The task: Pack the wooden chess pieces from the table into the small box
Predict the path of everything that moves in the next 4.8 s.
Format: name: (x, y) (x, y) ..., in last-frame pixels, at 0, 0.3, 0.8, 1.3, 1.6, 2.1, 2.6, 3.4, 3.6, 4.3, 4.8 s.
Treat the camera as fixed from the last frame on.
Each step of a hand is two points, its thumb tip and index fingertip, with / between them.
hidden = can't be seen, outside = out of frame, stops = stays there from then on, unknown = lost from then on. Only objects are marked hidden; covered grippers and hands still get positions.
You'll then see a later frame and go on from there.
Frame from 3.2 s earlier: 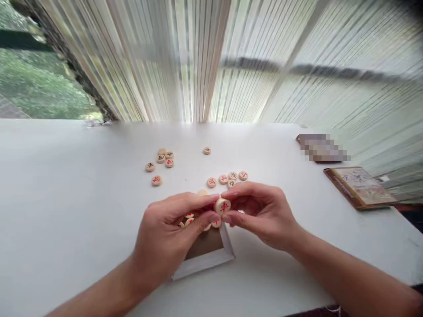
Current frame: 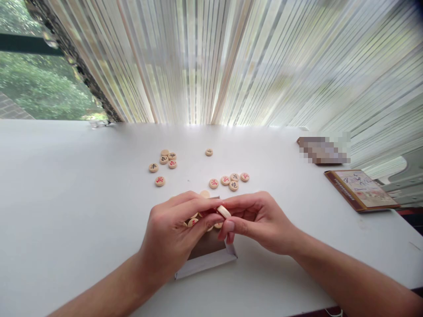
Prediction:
wooden chess piece with red chariot character: (224, 212) (225, 212) (224, 214) (225, 210) (226, 211) (228, 214) (223, 208) (221, 210) (221, 213) (219, 221) (221, 225)
left hand: (217, 212)/(229, 206) (220, 216)/(227, 201) (221, 220)/(232, 209) (220, 215)/(232, 205) (221, 217)/(236, 206) (216, 214)/(242, 207) (220, 214)/(225, 203) (220, 210)/(226, 204) (223, 212)/(222, 199) (200, 189)/(209, 194) (202, 195)/(212, 198)
right hand: (222, 231)/(207, 214) (227, 206)/(220, 225) (219, 225)/(220, 230) (221, 213)/(207, 214) (223, 211)/(206, 215) (216, 237)/(209, 214) (232, 207)/(209, 207) (219, 221)/(222, 207) (223, 218)/(216, 210) (222, 229)/(227, 223) (221, 229)/(224, 224)

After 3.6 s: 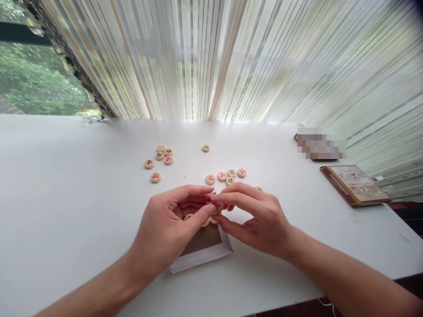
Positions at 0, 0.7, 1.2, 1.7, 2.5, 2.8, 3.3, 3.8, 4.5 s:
wooden chess piece with red chariot character: (217, 208) (215, 216) (217, 220) (214, 217) stops
left hand: (218, 207)/(217, 193) (195, 184)/(204, 189) (197, 190)/(208, 192) (180, 179)/(191, 179) (112, 134)/(118, 130) (146, 149)/(154, 149) (140, 161)/(145, 160) (146, 164)/(149, 164) (151, 168)/(153, 166)
right hand: (218, 212)/(211, 205) (218, 224)/(223, 218) (217, 224)/(220, 219) unknown

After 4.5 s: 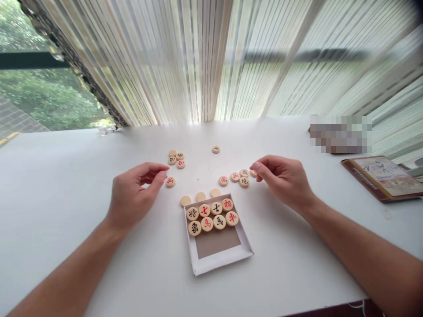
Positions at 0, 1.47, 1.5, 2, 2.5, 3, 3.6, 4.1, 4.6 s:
wooden chess piece with black chariot character: (163, 169) (163, 169) (163, 169) (160, 164) (223, 210) (231, 217) stops
left hand: (166, 172)/(167, 170) (157, 168)/(159, 162) (159, 169)/(160, 162) (165, 168)/(165, 162) (224, 218)/(227, 203) (229, 221)/(238, 213) (234, 220)/(246, 210) (232, 219)/(242, 199) (228, 220)/(240, 209)
right hand: (252, 163)/(253, 174) (250, 169)/(250, 180) (250, 169)/(250, 180) (249, 172)/(250, 183) (232, 211)/(227, 220) (228, 228)/(230, 226) (230, 234)/(231, 219) (235, 223)/(228, 212) (231, 225)/(229, 215)

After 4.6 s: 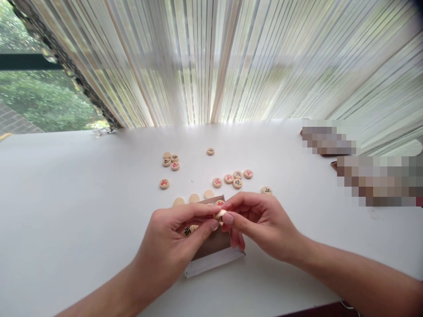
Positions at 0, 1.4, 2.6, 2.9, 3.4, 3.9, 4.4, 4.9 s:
wooden chess piece with black chariot character: (222, 217) (222, 215) (228, 222) (230, 224) (226, 227) (223, 220) (221, 216) (223, 220)
left hand: (218, 222)/(229, 211) (227, 225)/(233, 199) (222, 231)/(232, 211) (229, 238)/(241, 216) (229, 237)/(239, 220) (219, 228)/(227, 211) (217, 221)/(227, 205) (222, 232)/(232, 206)
right hand: (220, 228)/(219, 217) (220, 242)/(219, 216) (222, 251)/(226, 224) (220, 246)/(231, 230) (222, 240)/(229, 234) (222, 233)/(217, 220) (224, 230)/(217, 211) (222, 230)/(226, 230)

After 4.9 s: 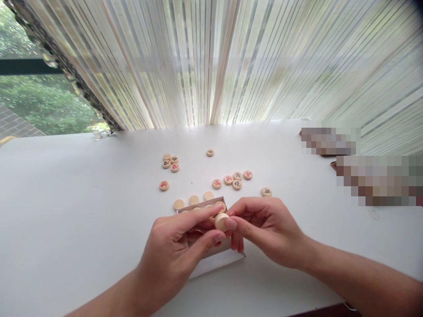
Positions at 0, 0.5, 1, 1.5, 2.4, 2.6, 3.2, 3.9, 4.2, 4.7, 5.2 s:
wooden chess piece with black chariot character: (222, 222) (226, 232) (224, 231) (232, 238) (225, 230) (223, 228) (212, 242) (190, 257) (191, 253) stops
left hand: (222, 234)/(231, 208) (229, 241)/(248, 225) (229, 242)/(238, 220) (229, 252)/(246, 236) (223, 240)/(235, 223) (210, 229)/(223, 228) (173, 205)/(185, 205) (174, 207)/(185, 213) (175, 207)/(187, 213) (161, 191)/(171, 195) (146, 169)/(150, 168)
right hand: (221, 232)/(225, 232) (218, 249)/(233, 239) (228, 239)/(230, 239) (221, 270)/(236, 245) (226, 252)/(230, 237) (223, 246)/(219, 232) (216, 249)/(214, 241) (193, 259)/(196, 261) (195, 256)/(198, 264) (198, 257)/(205, 268) (206, 212)/(210, 224)

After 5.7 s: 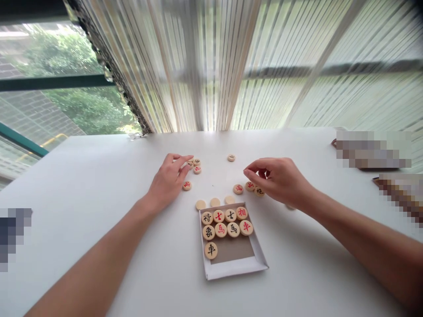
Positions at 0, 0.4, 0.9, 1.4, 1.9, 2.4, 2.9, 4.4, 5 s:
wooden chess piece with black chariot character: (197, 162) (197, 162) (192, 157) (226, 191) (230, 202) (233, 204) (235, 204) (236, 208) (234, 203)
left hand: (188, 165)/(192, 158) (194, 162)/(199, 158) (194, 159)/(193, 160) (231, 195)/(227, 193) (234, 208)/(229, 201) (232, 201)/(239, 199) (236, 209)/(238, 196) (236, 220)/(245, 198) (232, 210)/(238, 194)
right hand: (248, 171)/(248, 178) (246, 176)/(245, 184) (243, 183)/(241, 190) (229, 192)/(234, 207) (227, 207)/(233, 215) (229, 214)/(233, 211) (228, 214)/(234, 211) (228, 223)/(242, 219) (234, 212)/(236, 214)

